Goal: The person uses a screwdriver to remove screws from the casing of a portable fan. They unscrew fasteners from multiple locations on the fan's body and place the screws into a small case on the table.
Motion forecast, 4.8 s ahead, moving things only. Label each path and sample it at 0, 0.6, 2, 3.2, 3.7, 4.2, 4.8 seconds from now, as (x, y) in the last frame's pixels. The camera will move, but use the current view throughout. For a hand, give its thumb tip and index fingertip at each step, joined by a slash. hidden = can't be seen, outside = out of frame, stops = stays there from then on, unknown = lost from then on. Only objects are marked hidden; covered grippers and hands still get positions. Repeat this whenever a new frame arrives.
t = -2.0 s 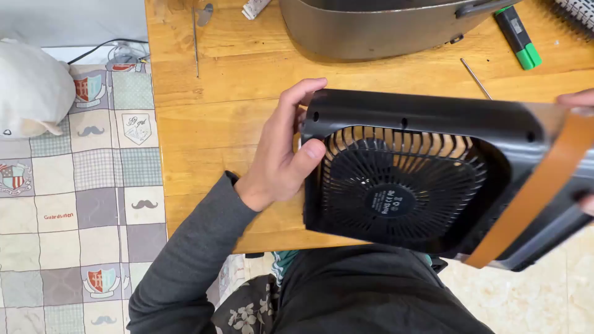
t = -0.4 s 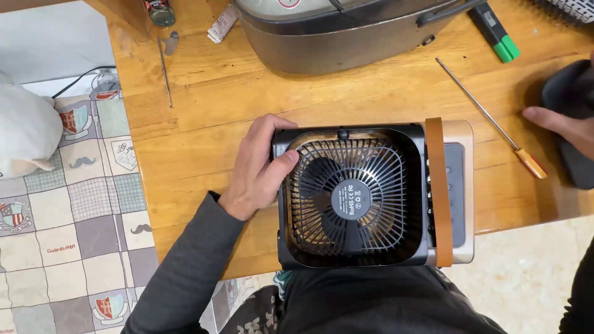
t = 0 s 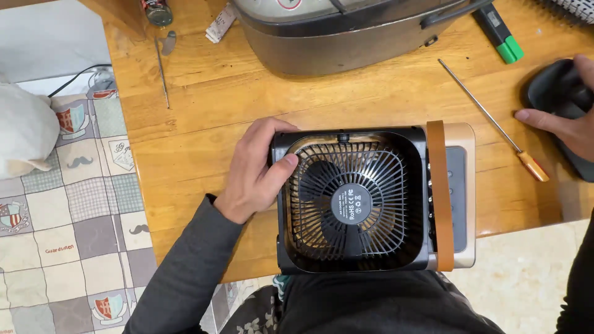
black portable fan with brown strap: (373, 199) (374, 200) (373, 218) (370, 217) stops
shallow black plastic tray lid: (577, 119) (581, 114) (550, 115) stops
left hand: (291, 159)/(296, 137) (293, 154)/(296, 136) (296, 180)/(297, 159) (293, 177)/(297, 158) (392, 141)/(401, 118) (357, 149)/(411, 130) (351, 148)/(405, 135)

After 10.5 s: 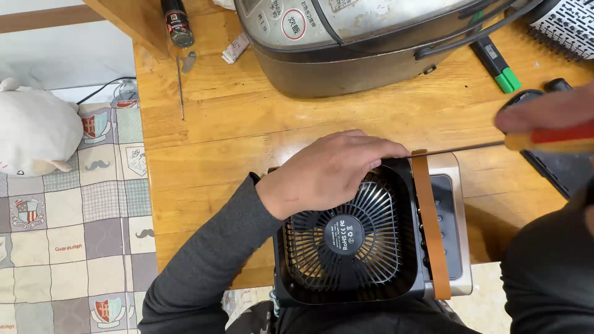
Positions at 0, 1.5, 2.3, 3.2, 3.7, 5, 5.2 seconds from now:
long screwdriver with orange and red handle: (506, 143) hidden hidden (502, 148) (501, 154) (500, 165) (500, 169)

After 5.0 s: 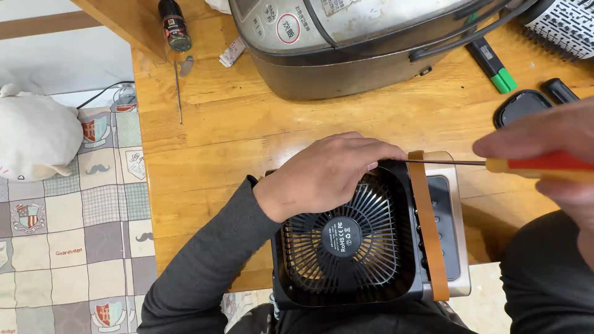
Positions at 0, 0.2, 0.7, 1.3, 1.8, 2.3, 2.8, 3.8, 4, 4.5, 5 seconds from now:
long screwdriver with orange and red handle: (497, 165) (497, 169) (502, 150) (507, 156) (500, 151) (496, 163) (496, 158) (496, 147) (495, 130) (488, 137) (497, 143)
right hand: (530, 168)/(491, 147) (495, 206)/(528, 165) (514, 185)/(525, 118) (536, 167)/(520, 140) (525, 161)/(509, 124) (539, 201)/(532, 187) (521, 163)/(499, 134) (439, 179)/(448, 152) (459, 153)/(432, 141) (454, 151)/(452, 153) (430, 172)/(455, 165)

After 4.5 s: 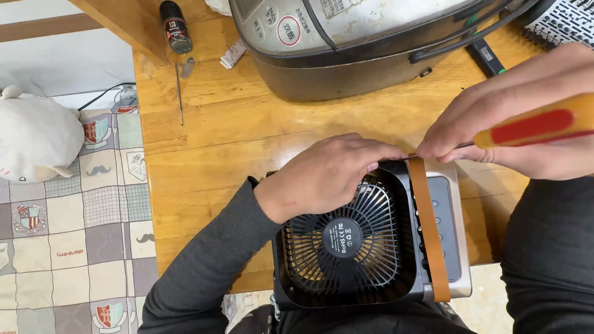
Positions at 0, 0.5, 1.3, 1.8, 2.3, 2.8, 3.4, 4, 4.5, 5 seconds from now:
long screwdriver with orange and red handle: (487, 139) (496, 147) (486, 147) (489, 148) (495, 144) (485, 162) (488, 163) (487, 161) (491, 142) (500, 145)
right hand: (454, 153)/(452, 154) (429, 176)/(455, 168) (448, 158)/(423, 165) (432, 168)/(433, 177) (420, 183)/(462, 168) (476, 164)/(454, 169) (454, 165)/(434, 179) (480, 186)/(431, 180) (399, 155)/(439, 164) (453, 161)/(399, 146)

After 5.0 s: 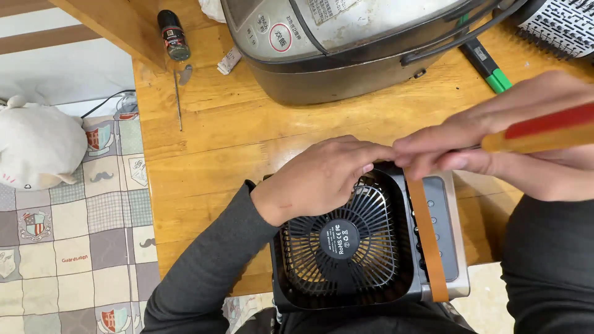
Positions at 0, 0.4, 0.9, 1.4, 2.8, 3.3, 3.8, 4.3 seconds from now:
black portable fan with brown strap: (366, 233) (366, 233) (366, 236) (364, 236) (366, 238) (344, 249) stops
long screwdriver with orange and red handle: (493, 142) (560, 133) (501, 121) (395, 135) (356, 159) (352, 175) (341, 168) (366, 167)
left hand: (366, 166)/(398, 155) (367, 166)/(398, 157) (318, 172)/(340, 159) (306, 172)/(338, 165) (313, 173)/(321, 172) (340, 176)/(363, 148) (359, 193)/(305, 160) (317, 163)/(304, 124)
right hand: (448, 159)/(395, 145) (571, 145)/(448, 127) (403, 155)/(390, 137) (352, 159)/(340, 149) (328, 176)/(323, 167) (355, 165)/(388, 174) (338, 199)/(342, 162) (329, 191)/(330, 181)

